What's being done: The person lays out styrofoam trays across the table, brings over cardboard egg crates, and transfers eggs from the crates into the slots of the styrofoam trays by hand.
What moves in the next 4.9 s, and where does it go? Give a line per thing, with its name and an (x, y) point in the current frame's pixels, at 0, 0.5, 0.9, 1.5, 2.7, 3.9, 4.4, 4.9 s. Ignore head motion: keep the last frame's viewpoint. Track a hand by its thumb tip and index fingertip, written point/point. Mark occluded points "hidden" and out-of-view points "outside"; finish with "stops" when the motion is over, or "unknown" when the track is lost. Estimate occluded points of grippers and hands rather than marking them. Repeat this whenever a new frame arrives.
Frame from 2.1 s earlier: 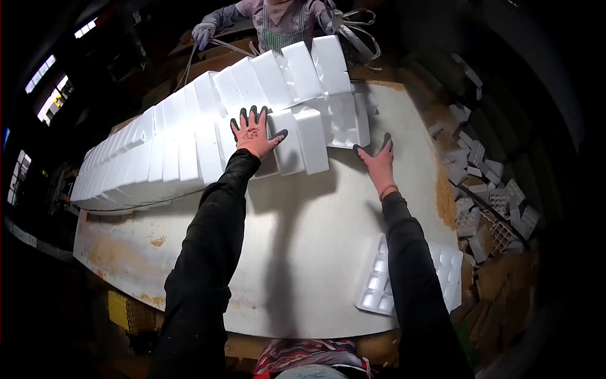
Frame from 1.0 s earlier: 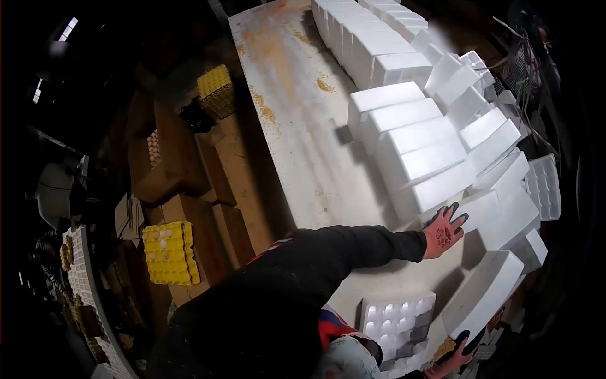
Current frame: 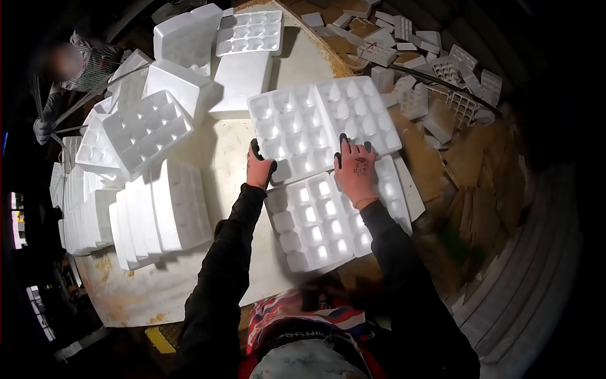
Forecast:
white styrofoam egg tray: (292, 133) (284, 158) (284, 158) (284, 158) (284, 158) (284, 158) (284, 158) hidden
white styrofoam egg tray: (241, 83) (241, 83) (251, 79) (265, 64) (262, 70) (262, 70) (262, 70) hidden
white styrofoam egg tray: (177, 92) (177, 92) (162, 89) (171, 76) (215, 95) (215, 95) (215, 95) hidden
white styrofoam egg tray: (182, 204) (182, 204) (182, 204) (182, 204) (206, 197) (252, 271) hidden hidden
white styrofoam egg tray: (151, 213) (151, 213) hidden hidden (169, 204) (211, 285) hidden hidden
white styrofoam egg tray: hidden hidden hidden hidden hidden hidden (478, 140) (446, 120)
left hand: (273, 161)/(262, 141) (207, 115)/(189, 92) (197, 93)/(198, 95) (151, 106)/(144, 90) (184, 231)/(158, 223) (185, 306)/(180, 296) (432, 160)/(433, 140) (435, 119)/(426, 115)
right hand: (339, 156)/(345, 138) (244, 124)/(244, 93) (273, 85)/(275, 81) (270, 92)/(272, 79) (202, 252)/(193, 220) (276, 315)/(279, 305) (441, 176)/(445, 170) (422, 158)/(426, 152)

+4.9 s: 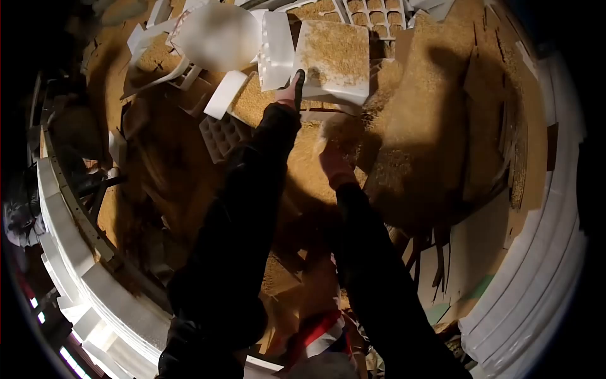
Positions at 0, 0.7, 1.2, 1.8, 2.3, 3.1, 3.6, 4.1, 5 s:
white styrofoam egg tray: hidden (235, 180) (193, 142) (147, 191) (166, 178) (186, 181) (157, 217) (165, 205) hidden
white styrofoam egg tray: hidden hidden hidden (244, 109) (216, 132) (196, 100) (175, 145) (184, 131) hidden
white styrofoam egg tray: (331, 62) (344, 45) (344, 45) (344, 45) (344, 45) (346, 46) (296, 167) (335, 168) hidden
white styrofoam egg tray: hidden hidden hidden hidden hidden hidden (358, 91) (346, 84) hidden
left hand: (306, 74)/(292, 72) (296, 73)/(290, 72) (153, 140)/(158, 141) (155, 157)/(147, 142) (215, 156)/(196, 108) (184, 140)/(157, 133) (164, 172)/(144, 170) (174, 164)/(148, 156) unknown
right hand: (333, 147)/(334, 133) (249, 221)/(225, 215) (266, 132)/(272, 121) (258, 143)/(247, 132) (233, 157)/(220, 123) (340, 60)/(330, 59) (327, 107)/(326, 104) (334, 95)/(345, 98) (171, 356)/(167, 321)

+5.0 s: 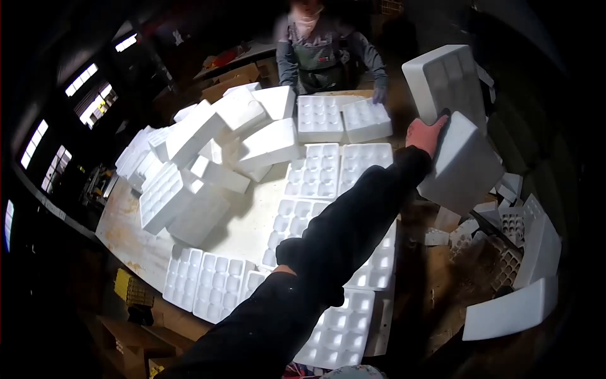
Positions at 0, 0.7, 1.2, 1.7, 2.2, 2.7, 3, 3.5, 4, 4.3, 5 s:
white styrofoam egg tray: (461, 166) (134, 235) (144, 230) hidden hidden hidden hidden hidden hidden hidden hidden
white styrofoam egg tray: (445, 85) (111, 242) (122, 195) hidden hidden hidden hidden hidden hidden hidden hidden
white styrofoam egg tray: (511, 308) (142, 156) (123, 154) hidden hidden hidden hidden hidden hidden hidden hidden
husk-soiled styrofoam egg tray: (468, 245) (468, 245) (468, 245) (468, 245) (466, 248) (438, 262) (407, 170) (401, 151) stops
white styrofoam egg tray: hidden hidden hidden (435, 234) (435, 234) (435, 234) (435, 234) (429, 228) (419, 289) (418, 285) (423, 277)
left hand: (445, 117)/(427, 131) (108, 251)/(115, 241) (113, 229)/(114, 229) (369, 309)/(395, 275) (394, 288)/(400, 269) (351, 307)/(361, 285) (343, 309)/(352, 287) unknown
right hand: (458, 285)/(450, 279) (147, 141)/(149, 141) (126, 209)/(131, 199) (442, 315)/(446, 307) (469, 254)/(480, 261) (453, 281)/(449, 279) (435, 197)/(437, 196) (421, 243)/(422, 239) (436, 298)/(431, 293) (429, 295)/(429, 292) (449, 267)/(445, 263)

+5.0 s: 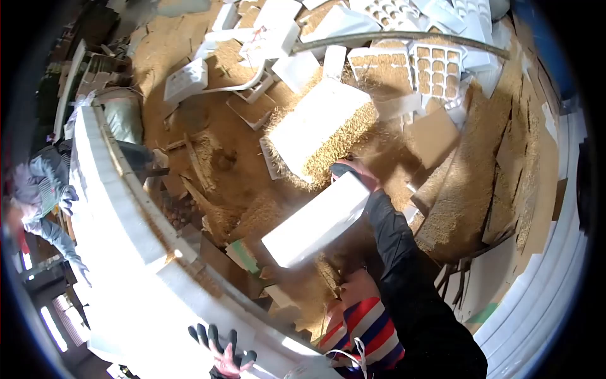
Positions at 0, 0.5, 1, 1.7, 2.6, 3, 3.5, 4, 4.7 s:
white styrofoam egg tray: (315, 220) (335, 260) (392, 154) (411, 107) (117, 327) (122, 373) outside (145, 368) (145, 368)
white styrofoam egg tray: (322, 131) (244, 158) (107, 263) (147, 211) (169, 378) outside outside outside outside
white styrofoam egg tray: hidden (400, 106) (389, 104) (437, 43) hidden hidden outside (154, 375) (154, 375)
left hand: (252, 352)/(230, 331) (167, 183)/(182, 160) (131, 263)/(139, 250) (131, 296)/(140, 271) outside outside outside outside outside
right hand: (340, 170)/(331, 165) (355, 183)/(351, 171) (381, 112)/(383, 100) (401, 126)/(405, 117) unknown

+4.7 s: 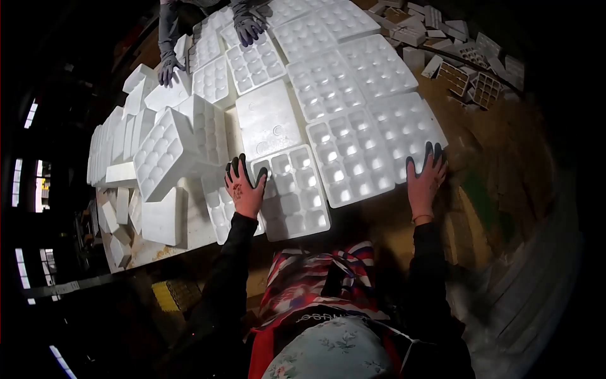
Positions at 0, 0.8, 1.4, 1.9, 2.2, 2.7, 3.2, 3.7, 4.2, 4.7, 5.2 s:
white styrofoam egg tray: (292, 192) (292, 192) (292, 192) (292, 192) (292, 192) (292, 192) (292, 192) (292, 192) (250, 212) (215, 202) (177, 212)
white styrofoam egg tray: (164, 218) (164, 218) (164, 218) (164, 218) (171, 252) (149, 224) stops
white styrofoam egg tray: (270, 118) (232, 99) (265, 113) stops
white styrofoam egg tray: (166, 153) (166, 153) (166, 153) (166, 153) (166, 153) (132, 197) (126, 199) (110, 210) (163, 232) (163, 251) (156, 262)
white styrofoam egg tray: (208, 131) (208, 131) (208, 131) (208, 131) (208, 131) (208, 131) (176, 153) (136, 151) (116, 187) (116, 187) (114, 193)
left hand: (267, 176)/(240, 156) (235, 108)/(225, 105) (243, 156)/(219, 142) (218, 250)/(202, 245) (187, 263)/(178, 267) (137, 236)/(133, 238) (142, 240)/(132, 229) (124, 256)/(113, 247) (180, 281)/(172, 271) (178, 294)/(168, 283) (173, 294)/(161, 288)
right hand: (409, 161)/(430, 145) (316, 187)/(324, 160) (365, 150)/(385, 129) (317, 128)/(322, 104) (197, 156)/(205, 139) (147, 184)/(151, 167) (159, 179)/(166, 170) (164, 180)/(155, 159) (204, 216)/(195, 196) (184, 204)/(177, 180) (121, 186)/(110, 173)

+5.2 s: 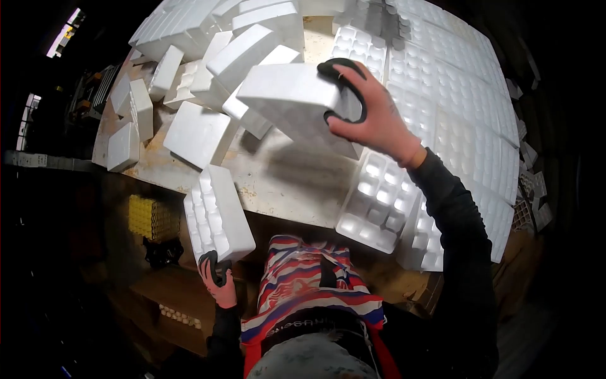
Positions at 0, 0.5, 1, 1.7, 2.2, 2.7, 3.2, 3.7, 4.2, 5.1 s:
white styrofoam egg tray: (200, 135) (200, 135) (208, 133) (198, 163) (208, 167) (208, 167) (208, 167) (208, 167) (208, 167) (203, 168)
white styrofoam egg tray: (123, 147) (123, 147) (123, 147) (123, 147) (123, 147) (123, 147) (123, 147) (104, 138) (116, 147) (116, 147)
white styrofoam egg tray: (141, 108) (141, 108) (141, 108) (141, 108) (141, 108) (141, 108) (141, 108) (141, 108) (127, 111) (142, 149)
white styrofoam egg tray: (218, 218) (300, 203) (306, 195) (306, 195) (306, 195) hidden hidden hidden hidden hidden
white styrofoam egg tray: (298, 106) (329, 122) (329, 117) (329, 117) (329, 117) hidden hidden hidden hidden hidden
white styrofoam egg tray: (260, 95) (260, 95) (268, 88) (249, 169) (244, 181) stops
white styrofoam egg tray: (241, 57) (241, 57) (241, 57) (241, 57) (244, 69) (281, 81) (284, 104) stops
white styrofoam egg tray: (213, 66) (213, 66) (213, 66) (213, 66) (219, 73) (172, 77) (68, 149) (76, 172) (93, 152) (106, 136)
left hand: (229, 272)/(213, 259) (288, 263)/(294, 249) (185, 152)/(182, 153) (201, 172)/(203, 156) (202, 92)/(205, 88) (163, 105)/(161, 89) (78, 175)/(72, 169) (88, 180)/(85, 177) (110, 157)/(106, 158) (116, 155)/(115, 142)
right hand: (333, 111)/(327, 71) (353, 114)/(363, 89) (233, 125)/(268, 104) (212, 208)/(212, 198) (226, 86)/(229, 91) (269, 121)/(271, 116) (157, 125)/(151, 110) (104, 151)/(108, 144) (102, 128)/(99, 116) (155, 140)/(157, 127)

